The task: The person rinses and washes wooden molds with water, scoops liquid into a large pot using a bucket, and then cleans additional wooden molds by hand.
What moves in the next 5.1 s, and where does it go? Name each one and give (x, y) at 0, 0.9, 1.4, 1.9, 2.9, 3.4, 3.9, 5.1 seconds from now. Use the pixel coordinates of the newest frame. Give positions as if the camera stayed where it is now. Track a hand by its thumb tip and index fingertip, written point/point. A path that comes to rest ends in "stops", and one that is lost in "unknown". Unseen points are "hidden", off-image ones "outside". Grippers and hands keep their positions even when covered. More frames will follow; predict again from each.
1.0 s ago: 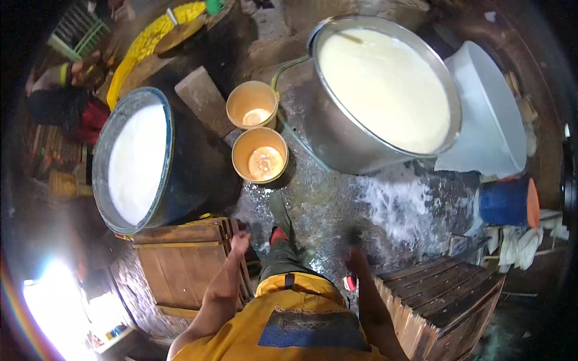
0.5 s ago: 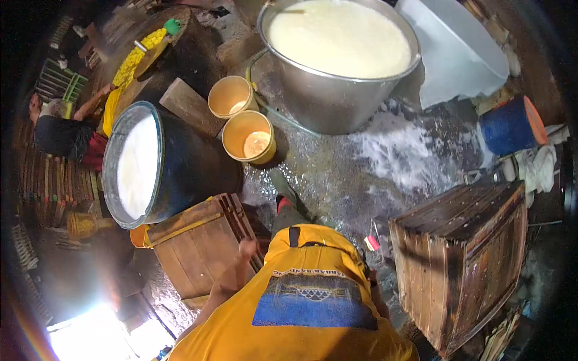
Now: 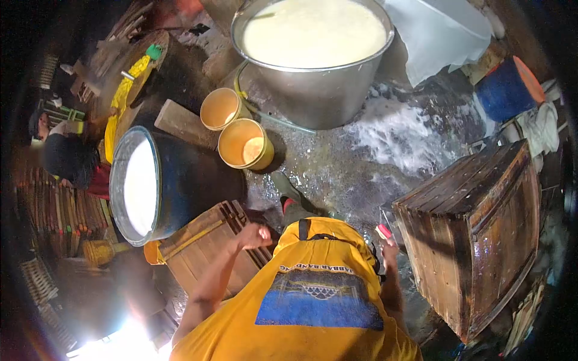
left hand: (269, 241)/(267, 240) (265, 264)/(270, 262) (268, 273)/(270, 273) (245, 286)/(251, 283) (270, 240)/(270, 243) (273, 228)/(274, 231) (271, 241)/(273, 241) (272, 237)/(274, 238)
right hand: (382, 242)/(382, 245) (369, 301)/(371, 300) (368, 303)/(371, 304) (372, 304)/(377, 301) (370, 276)/(373, 276) (379, 241)/(381, 241) (377, 255)/(380, 255) (374, 254)/(375, 255)

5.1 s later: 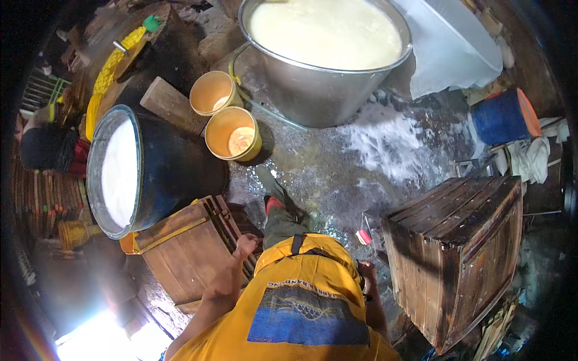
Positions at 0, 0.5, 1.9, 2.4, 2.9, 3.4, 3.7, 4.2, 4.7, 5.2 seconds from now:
wooden mold board with two battens: (487, 266) (487, 266) (487, 266) (487, 266) (486, 260) (483, 266) (488, 265) (502, 263) (504, 255) (519, 221)
left hand: (257, 239)/(259, 239) (261, 227)/(261, 230) (285, 138)/(286, 137) (437, 98)/(440, 98) (527, 189)/(532, 192) (513, 204)/(518, 208) (515, 206)/(521, 205) (540, 213)/(532, 218) (542, 210)/(538, 216) (531, 175)/(526, 183)
right hand: (359, 264)/(359, 265) (358, 255)/(357, 257) (384, 182)/(383, 183) (495, 220)/(501, 225) (488, 242)/(481, 259) (489, 243)/(481, 259) (486, 243)/(483, 259) (506, 261)/(505, 276) (469, 288)/(465, 284) (522, 226)/(518, 237)

